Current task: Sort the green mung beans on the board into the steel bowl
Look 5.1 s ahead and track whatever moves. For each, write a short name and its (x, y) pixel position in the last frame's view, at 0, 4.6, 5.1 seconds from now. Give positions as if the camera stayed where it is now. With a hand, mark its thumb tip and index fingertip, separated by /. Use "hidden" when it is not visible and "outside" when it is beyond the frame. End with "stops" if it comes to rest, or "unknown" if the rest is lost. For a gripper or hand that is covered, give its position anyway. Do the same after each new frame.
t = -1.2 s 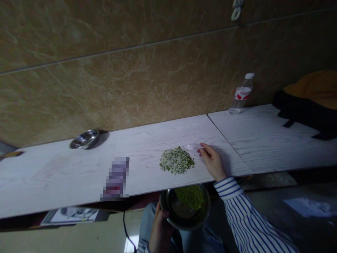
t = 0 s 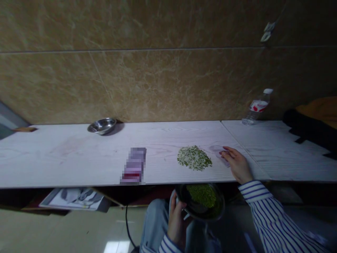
clear plastic scraper: (219, 151) (200, 146) (201, 149)
right hand: (222, 153)/(222, 148) (203, 146)/(201, 143) (204, 150)/(201, 148)

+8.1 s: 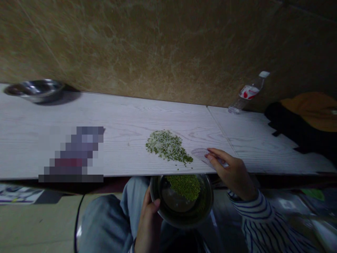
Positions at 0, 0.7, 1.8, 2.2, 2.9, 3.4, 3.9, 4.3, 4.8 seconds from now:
clear plastic scraper: (201, 155) (204, 162) (203, 162) (200, 164) (196, 162) (194, 164) (190, 166) (187, 168) (180, 167)
right hand: (209, 157)/(205, 150) (213, 165)/(209, 159) (213, 166)/(207, 159) (209, 167)/(203, 161) (204, 165)/(198, 159) (204, 167)/(198, 160) (200, 169)/(194, 162) (197, 172)/(191, 165) (190, 169)/(184, 163)

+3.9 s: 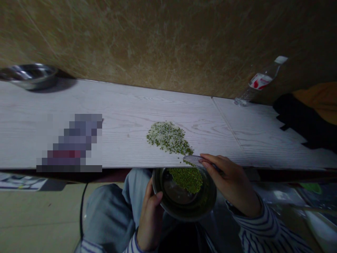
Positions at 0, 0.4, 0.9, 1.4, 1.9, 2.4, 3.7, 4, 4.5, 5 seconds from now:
clear plastic scraper: (194, 160) (190, 162) (183, 161) (196, 150) (195, 150) (197, 156) (193, 142) (198, 144) (202, 151) (206, 150)
right hand: (205, 163)/(197, 156) (201, 166)/(194, 158) (194, 163)/(187, 157) (204, 153)/(198, 147) (202, 152)/(196, 148) (207, 158)/(199, 154) (201, 144)/(195, 140) (207, 146)/(201, 142) (211, 153)/(205, 148) (216, 152)/(210, 146)

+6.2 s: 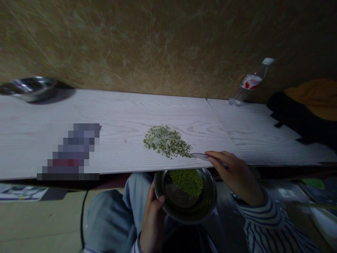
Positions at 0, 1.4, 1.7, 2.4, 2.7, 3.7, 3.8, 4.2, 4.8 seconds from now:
clear plastic scraper: (200, 157) (199, 158) (201, 159) (199, 151) (198, 157) (191, 158) (190, 156) (184, 159) (182, 157)
right hand: (210, 158)/(203, 154) (210, 159)/(202, 155) (211, 160)/(203, 156) (209, 152)/(203, 148) (207, 157)/(200, 153) (201, 158)/(193, 154) (199, 157)/(192, 153) (194, 158)/(186, 154) (191, 157)/(184, 154)

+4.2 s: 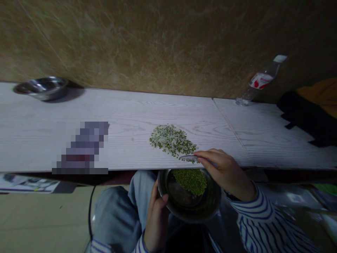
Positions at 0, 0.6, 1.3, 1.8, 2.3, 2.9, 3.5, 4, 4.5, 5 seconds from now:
steel bowl with mung beans: (189, 193) (189, 192) (190, 192) (191, 192) (185, 191) (184, 191) (182, 191) stops
clear plastic scraper: (190, 158) (188, 156) (206, 156) (192, 165) (184, 162) (186, 155) (181, 156) (181, 158) (178, 161) (175, 163)
left hand: (165, 192)/(165, 174) (165, 191)/(163, 172) (165, 190)/(163, 172) (167, 192)/(164, 172) (161, 193)/(158, 173) (160, 191)/(158, 171) (158, 192)/(156, 172) stops
right hand: (200, 157)/(192, 154) (197, 156)/(190, 153) (215, 158)/(208, 153) (204, 172)/(197, 164) (195, 168)/(188, 160) (194, 159)/(188, 152) (191, 160)/(184, 153) (192, 161)/(184, 155) (190, 164)/(182, 159) (187, 162)/(178, 159)

